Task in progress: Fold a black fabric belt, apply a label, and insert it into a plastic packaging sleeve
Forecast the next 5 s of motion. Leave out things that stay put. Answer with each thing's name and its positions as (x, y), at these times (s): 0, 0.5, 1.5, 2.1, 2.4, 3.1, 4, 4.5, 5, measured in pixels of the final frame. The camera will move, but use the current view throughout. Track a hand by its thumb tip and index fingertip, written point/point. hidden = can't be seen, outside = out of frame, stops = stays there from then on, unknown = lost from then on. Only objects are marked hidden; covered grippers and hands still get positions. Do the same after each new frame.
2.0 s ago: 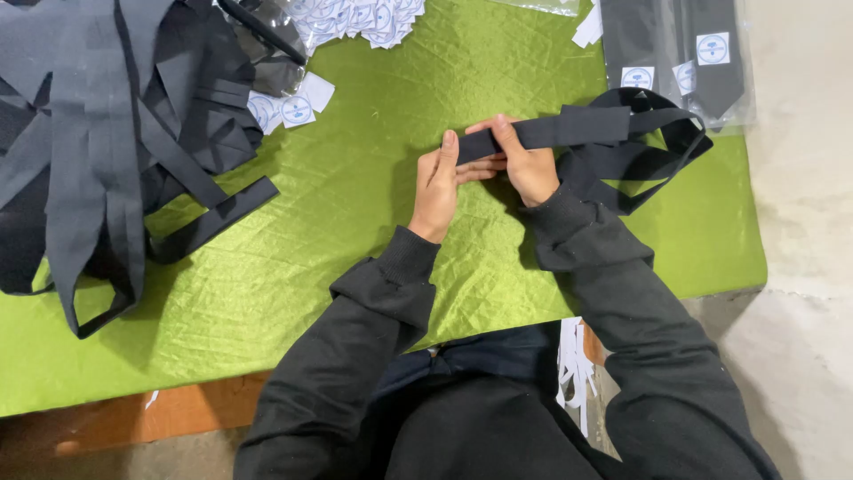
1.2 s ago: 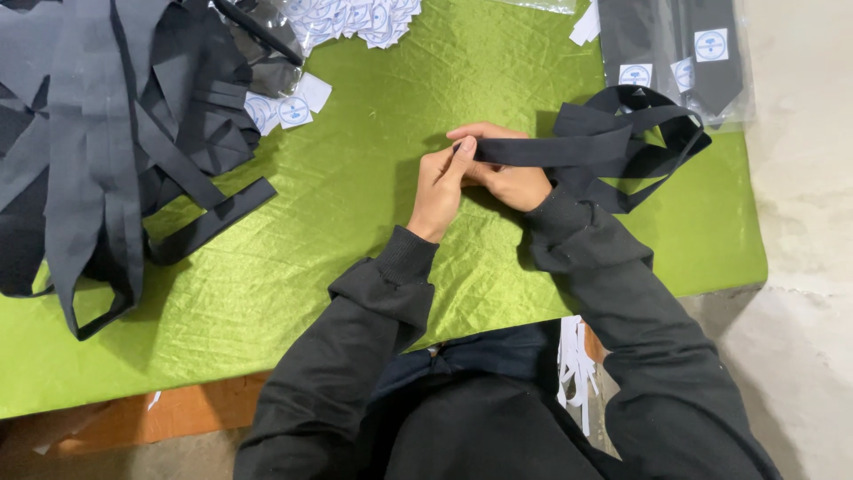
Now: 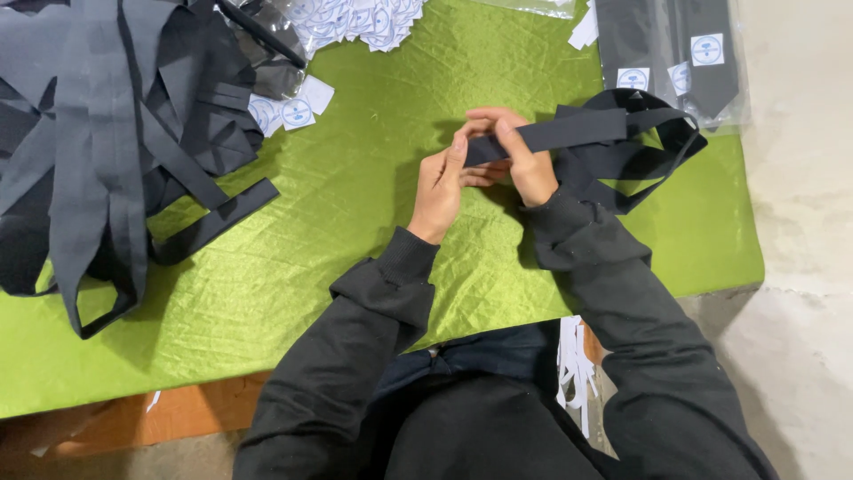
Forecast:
black fabric belt with pointed tip: (593, 129) (604, 117) (427, 179) (395, 174) (378, 236) (348, 247) (468, 232) (477, 224) (461, 229)
left hand: (460, 132)/(499, 142) (315, 114)/(302, 98) (201, 200)/(199, 175) (107, 222)/(68, 203) (60, 242)/(34, 214) (4, 277)/(3, 245) (255, 259)/(229, 221) (311, 304)/(262, 254) (220, 291)/(226, 268)
right hand: (500, 119)/(466, 113) (749, 96)/(733, 62) (670, 131)/(666, 105) (679, 138)/(687, 163) (755, 148)/(748, 162) (556, 145)/(553, 135) (721, 127)/(745, 110) (704, 162)/(723, 135) (728, 173)/(708, 160)

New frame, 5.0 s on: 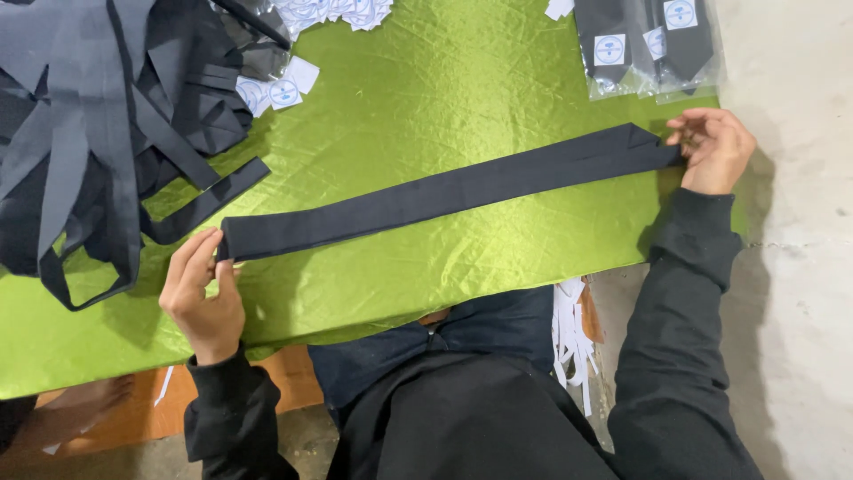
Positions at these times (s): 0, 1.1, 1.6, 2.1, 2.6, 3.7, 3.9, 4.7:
black fabric belt with pointed tip: (446, 192) (426, 193) (433, 192) (423, 194) stops
left hand: (216, 259)/(221, 234) (215, 248)/(182, 235) (224, 253)/(197, 244) (212, 244)/(189, 249) (401, 217)/(383, 181) (433, 224)/(416, 177) stops
right hand: (705, 128)/(685, 117) (665, 117)/(669, 91) (677, 115)/(690, 91) (673, 119)/(675, 91) (498, 150)/(498, 127) (427, 229)/(418, 182) (555, 176)/(564, 135) (592, 165)/(606, 129)

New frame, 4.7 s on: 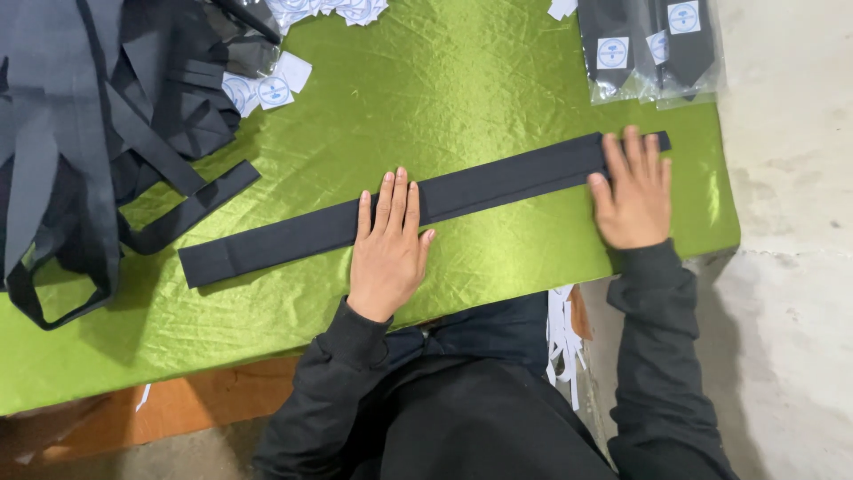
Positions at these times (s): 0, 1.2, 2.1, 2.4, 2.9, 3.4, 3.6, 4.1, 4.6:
left hand: (433, 232)/(415, 185) (432, 232)/(414, 187) (428, 231)/(413, 185) (428, 231)/(412, 185) (429, 231)/(413, 185) (429, 231)/(412, 185) (430, 232)/(413, 186) (265, 289)/(207, 253) (266, 289)/(204, 254)
right hand: (595, 173)/(608, 136) (432, 237)/(420, 198) (426, 237)/(422, 191) (493, 206)/(500, 161) (507, 186)/(528, 137) (550, 185)/(561, 144) (608, 169)/(625, 132) stops

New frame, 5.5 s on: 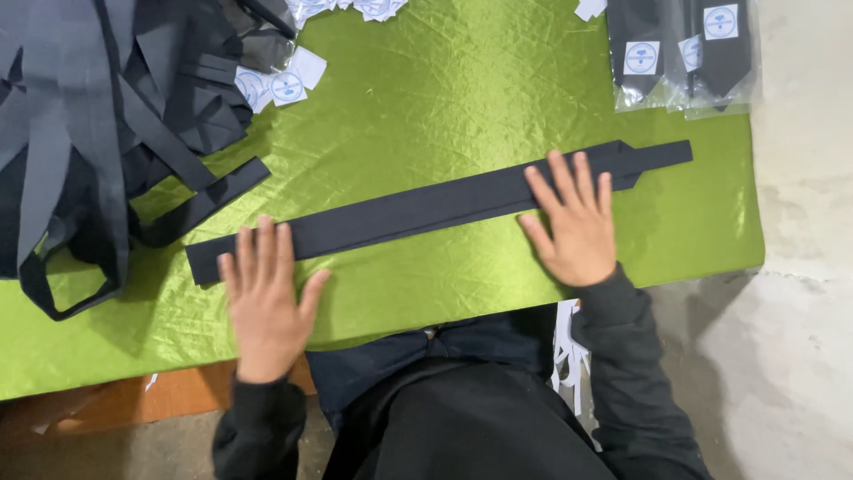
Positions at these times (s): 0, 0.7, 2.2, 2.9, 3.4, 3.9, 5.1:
black fabric belt with pointed tip: (429, 205) (423, 207) (423, 207) (426, 203) (408, 210) stops
left hand: (326, 271)/(285, 222) (257, 281)/(191, 244) (285, 282)/(206, 237) (321, 296)/(255, 242) unknown
right hand: (520, 214)/(527, 169) (615, 185)/(633, 144) (616, 187)/(632, 146) (670, 151)/(692, 133) (611, 159)/(689, 114) (606, 173)/(595, 165) (612, 176)/(632, 150)

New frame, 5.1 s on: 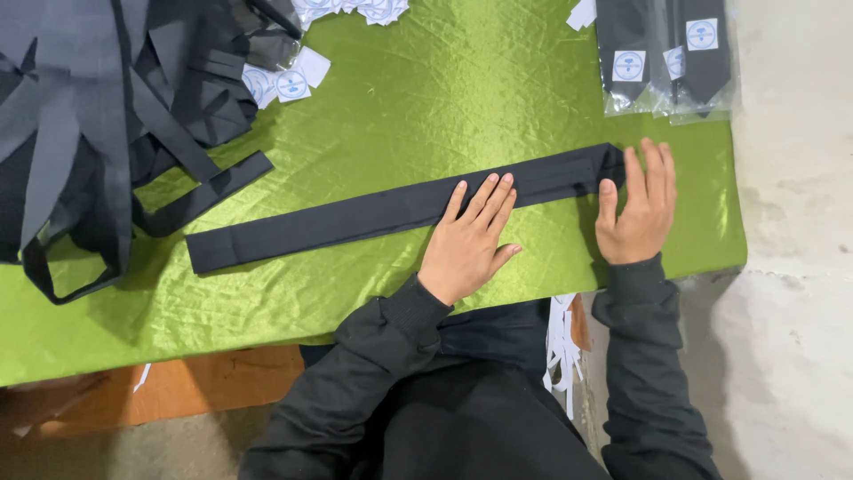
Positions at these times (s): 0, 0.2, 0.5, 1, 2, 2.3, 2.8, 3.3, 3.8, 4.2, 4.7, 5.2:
left hand: (521, 247)/(514, 191) (521, 250)/(517, 190) (281, 234)/(263, 209) (207, 248)/(196, 251) (414, 230)/(402, 202) (509, 240)/(510, 191) (448, 242)/(420, 191) (294, 268)/(225, 230) (294, 269)/(211, 234) (292, 268)/(209, 233) (282, 266)/(174, 240) (472, 263)/(448, 204)
right hand: (606, 178)/(625, 154) (580, 174)/(597, 174) (590, 172)/(600, 175) (606, 168)/(606, 175) (539, 187)/(540, 172) (516, 194)/(505, 160) (547, 187)/(554, 144) stops

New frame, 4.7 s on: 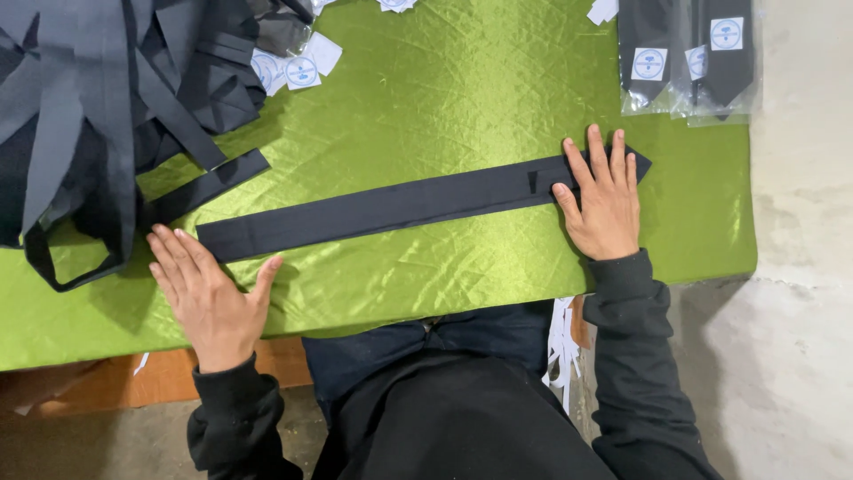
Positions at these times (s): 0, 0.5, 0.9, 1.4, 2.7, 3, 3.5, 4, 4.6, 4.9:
black fabric belt with pointed tip: (424, 201) (421, 205) (426, 201) (424, 201) (523, 178) (531, 177) (540, 178) (525, 183) (481, 194) (474, 177)
left hand: (283, 259)/(174, 229) (476, 262)/(454, 201) (311, 271)/(254, 226) (221, 245)/(197, 228) (400, 239)/(402, 203) (413, 234)/(443, 194) (422, 220)/(446, 198) (417, 197)/(435, 190) (409, 286)/(411, 267) (440, 242)/(434, 220)

